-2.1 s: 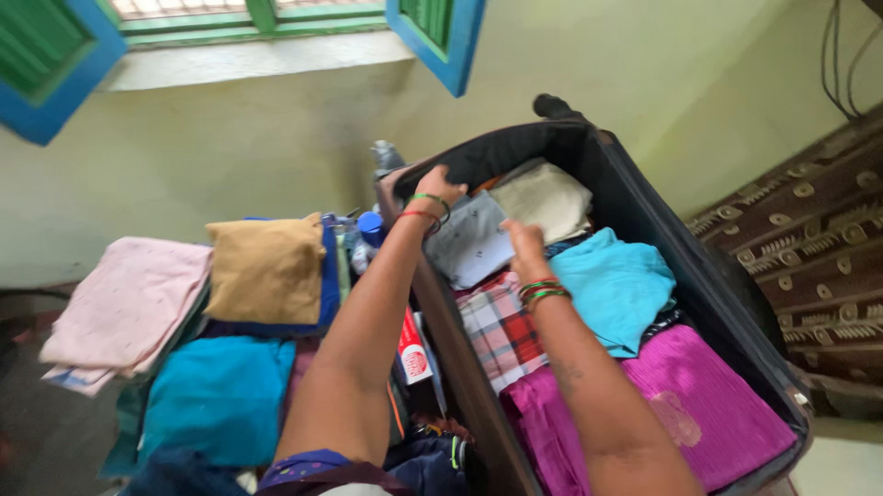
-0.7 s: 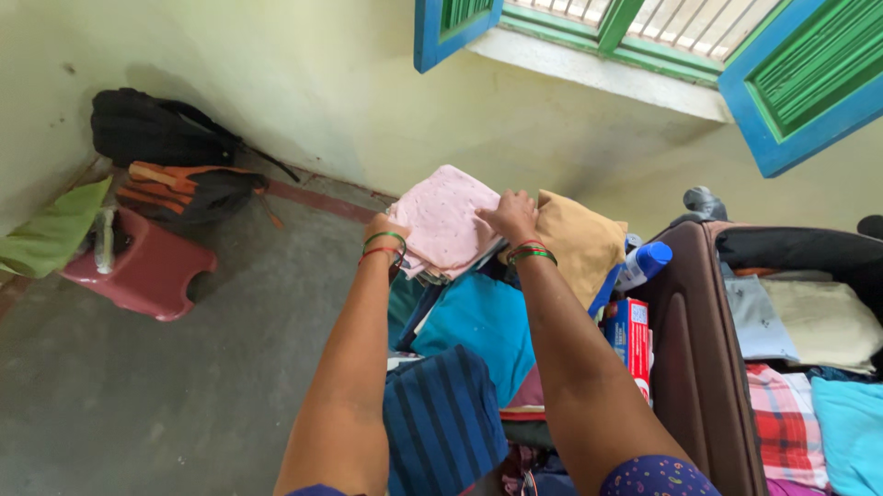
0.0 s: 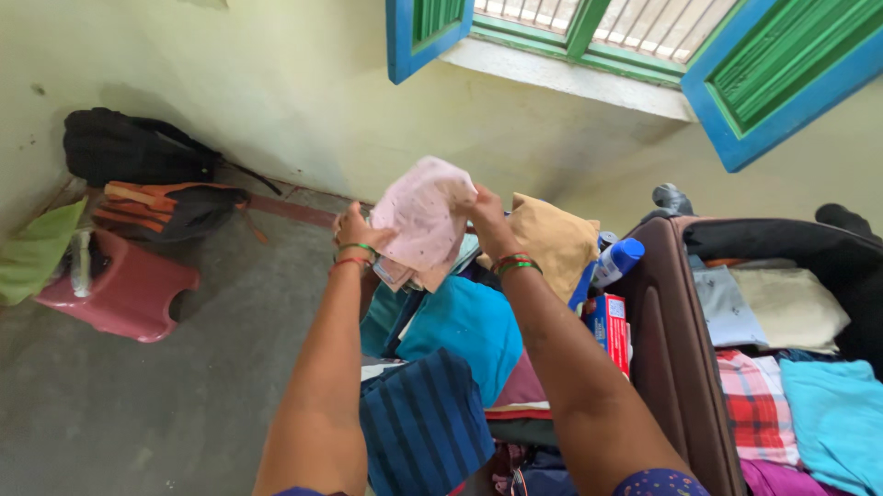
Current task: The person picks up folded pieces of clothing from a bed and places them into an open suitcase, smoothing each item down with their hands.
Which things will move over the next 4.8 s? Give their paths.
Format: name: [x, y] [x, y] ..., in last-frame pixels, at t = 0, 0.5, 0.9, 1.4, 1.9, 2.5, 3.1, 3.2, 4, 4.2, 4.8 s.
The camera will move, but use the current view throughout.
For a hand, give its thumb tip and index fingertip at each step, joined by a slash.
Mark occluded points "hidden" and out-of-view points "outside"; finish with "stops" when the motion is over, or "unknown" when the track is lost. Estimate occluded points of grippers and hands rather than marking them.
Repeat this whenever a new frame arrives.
pink dotted folded shirt: [422, 220] [633, 164] outside [839, 319] [736, 324] stops
mint green dotted folded shirt: [466, 254] [466, 254] [466, 254] [466, 254] [466, 254] [466, 254] [466, 254] [466, 254] [430, 240] [427, 237] [424, 204]
left hand: [395, 233]/[355, 203] [552, 140]/[549, 122] [832, 178]/[825, 127] [754, 267]/[779, 238] [685, 273]/[691, 258] [703, 273]/[705, 255] [504, 76]/[491, 69] [435, 104]/[427, 110] [395, 253]/[382, 260] [397, 254]/[389, 260] [372, 188]/[335, 200]
right hand: [456, 208]/[454, 189] [675, 169]/[648, 147] outside [832, 357]/[849, 334] [713, 346]/[717, 329] [747, 325]/[749, 329] [639, 98]/[637, 105] [554, 118]/[561, 125] [466, 222]/[483, 213] [463, 208]/[478, 204] [448, 199]/[444, 191]

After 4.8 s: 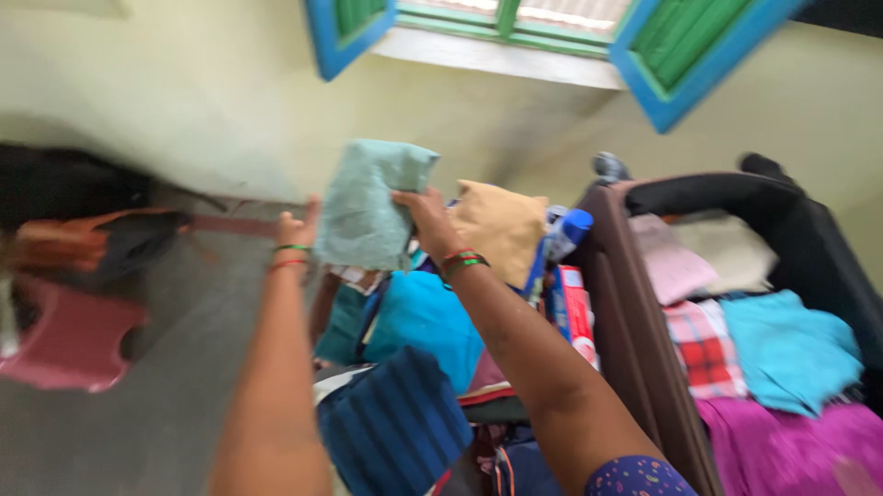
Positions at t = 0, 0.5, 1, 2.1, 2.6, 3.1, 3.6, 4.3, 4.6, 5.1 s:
mint green dotted folded shirt: [373, 204] [637, 86] [841, 195] [742, 278] [752, 261] stops
brown and white plaid shirt: [356, 278] [356, 278] [356, 278] [356, 278] [356, 278] [356, 278] [381, 231] [377, 229] [384, 215] [381, 233]
left hand: [321, 195]/[286, 212] [561, 80]/[561, 50] [789, 160]/[799, 119] [726, 267]/[724, 217] [577, 39]/[554, 20] [340, 178]/[332, 190] [362, 252]/[340, 259] [369, 236]/[345, 229] [376, 209]/[365, 209] [363, 252]/[360, 253]
right hand: [395, 196]/[391, 189] [722, 80]/[711, 68] outside [775, 296]/[794, 297] [733, 49]/[721, 61] [427, 147]/[441, 153] [427, 216]/[436, 213] [423, 216]/[428, 202] [425, 202]/[441, 183] [411, 213]/[434, 212]

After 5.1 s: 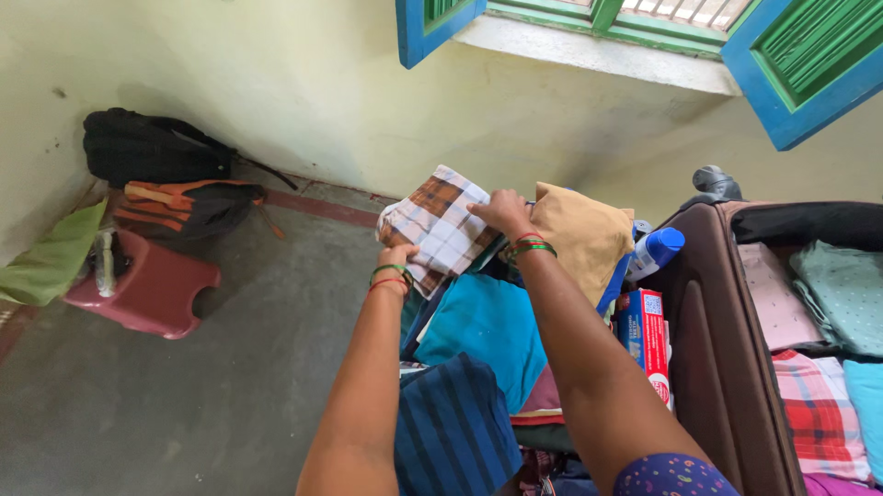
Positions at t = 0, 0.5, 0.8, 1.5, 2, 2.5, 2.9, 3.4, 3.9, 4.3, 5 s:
brown and white plaid shirt: [437, 227] [421, 215] [467, 141] outside [873, 291] [859, 305] [860, 288] stops
tan folded cloth: [582, 238] [582, 238] [582, 238] [582, 238] [582, 238] [582, 238] [582, 238] [582, 238] [563, 236] [570, 233] [586, 215]
left hand: [416, 244]/[414, 245] [403, 241]/[401, 240] [406, 189]/[436, 166] outside [828, 294]/[804, 250] [846, 325]/[846, 257] [733, 176]/[721, 162] [454, 217]/[454, 221] [541, 261]/[532, 264] [560, 246]/[536, 242] [548, 247]/[541, 233]
right hand: [470, 210]/[493, 210] [445, 198]/[439, 190] [514, 131]/[508, 108] outside outside outside outside [570, 205]/[576, 182] [572, 228]/[594, 191] [581, 229]/[606, 199] [612, 199]/[614, 193]

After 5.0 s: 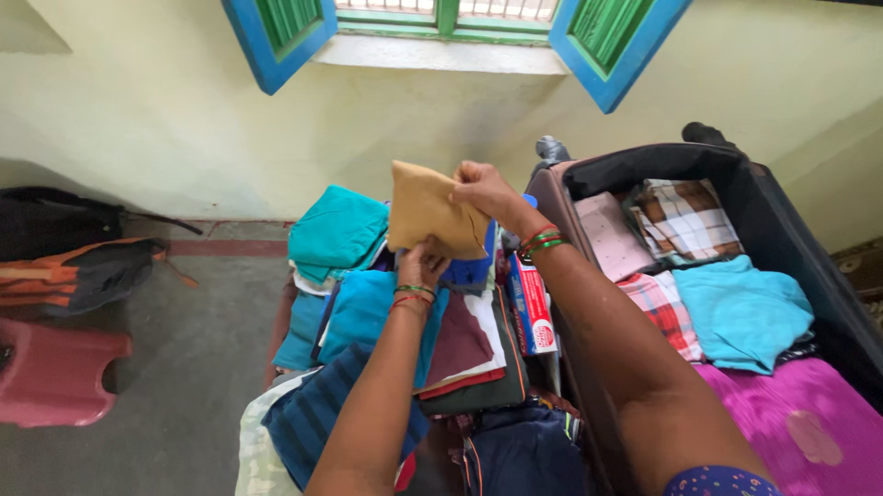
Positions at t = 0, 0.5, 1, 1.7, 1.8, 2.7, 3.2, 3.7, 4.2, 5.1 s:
tan folded cloth: [435, 212] [439, 225] [552, 175] [615, 234] stops
royal blue folded cloth: [469, 266] [469, 266] [469, 266] [469, 266] [469, 266] [469, 266] [449, 233] [453, 224] [542, 185] [776, 327]
left hand: [430, 246]/[423, 236] [438, 236]/[426, 222] [514, 194]/[514, 172] [588, 228]/[558, 224] [592, 239]/[552, 223] [400, 186]/[386, 189] [427, 246]/[405, 239] [442, 231]/[436, 227] [533, 185]/[540, 170] [735, 309]/[749, 271]
right hand: [452, 195]/[455, 190] [467, 203]/[480, 186] [586, 166]/[563, 165] [631, 234]/[640, 223] [621, 247]/[632, 223] [488, 142]/[494, 150] [470, 226]/[485, 232] [475, 221]/[496, 235] [590, 179]/[543, 183] [794, 351]/[832, 339]

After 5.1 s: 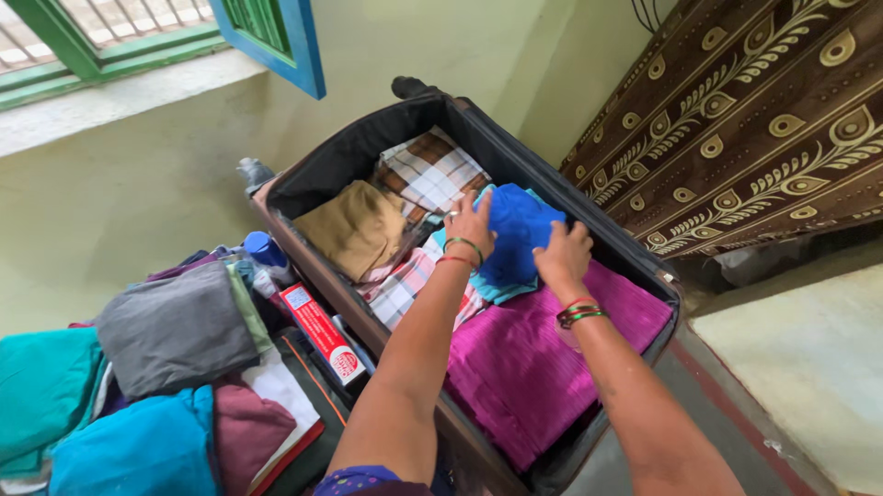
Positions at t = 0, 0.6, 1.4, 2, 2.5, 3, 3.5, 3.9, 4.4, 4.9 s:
grey folded cloth: [177, 328] [177, 328] [207, 311] [194, 308] [115, 233] [392, 108] [437, 158] [443, 168] [427, 169] [427, 169]
left hand: [488, 235]/[483, 195] [344, 184]/[351, 170] [180, 346]/[164, 351] [164, 332]/[161, 335] [33, 292]/[122, 251] [345, 111]/[325, 65] [408, 147]/[394, 109] [443, 193]/[432, 155] [436, 212]/[430, 172] [465, 260]/[453, 194]
right hand: [540, 247]/[559, 223] [471, 200]/[481, 189] [241, 310]/[251, 292] [202, 300]/[209, 295] [125, 230]/[116, 197] [426, 142]/[432, 105] [457, 197]/[492, 151] [438, 211]/[445, 178] [435, 217]/[443, 187] [460, 218]/[488, 176]

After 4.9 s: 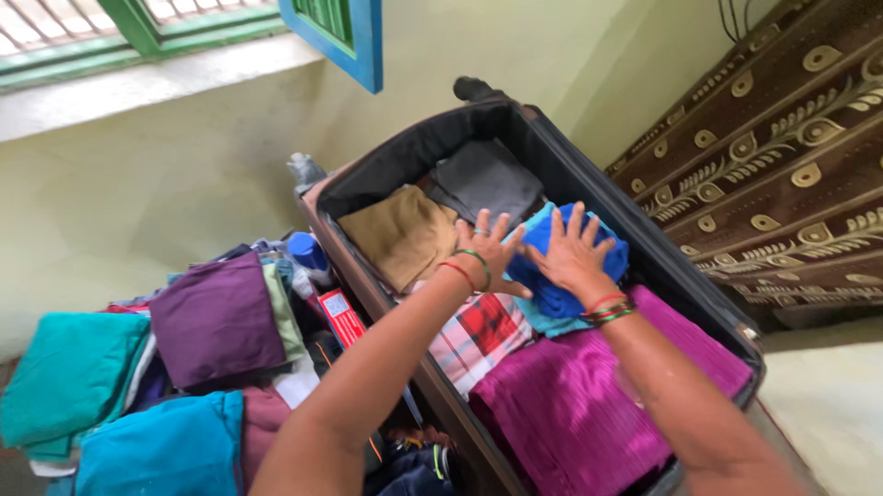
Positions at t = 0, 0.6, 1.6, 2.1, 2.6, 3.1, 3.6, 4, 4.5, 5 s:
purple folded cloth: [217, 318] [217, 318] [217, 318] [243, 309] [227, 306] [264, 225] [411, 218] [383, 227] [381, 247] [381, 247]
pale green folded cloth: [281, 310] [281, 310] [281, 310] [281, 310] [281, 310] [281, 310] [281, 310] [281, 310] [251, 310] [253, 311]
left hand: [526, 299]/[521, 225] [547, 341]/[558, 274] [467, 352]/[474, 338] [209, 339]/[181, 343] [211, 322]/[209, 329] [234, 231]/[236, 216] [395, 228]/[354, 222] [422, 226]/[382, 203] [210, 329]/[196, 332] [223, 333]/[207, 336]
right hand: [524, 251]/[560, 208] [545, 323]/[566, 257] [497, 361]/[482, 304] [282, 326]/[285, 318] [229, 313]/[244, 299] [292, 223]/[286, 184] [436, 217]/[435, 185] [428, 229]/[423, 204] [296, 287]/[303, 282] [272, 320]/[281, 310]

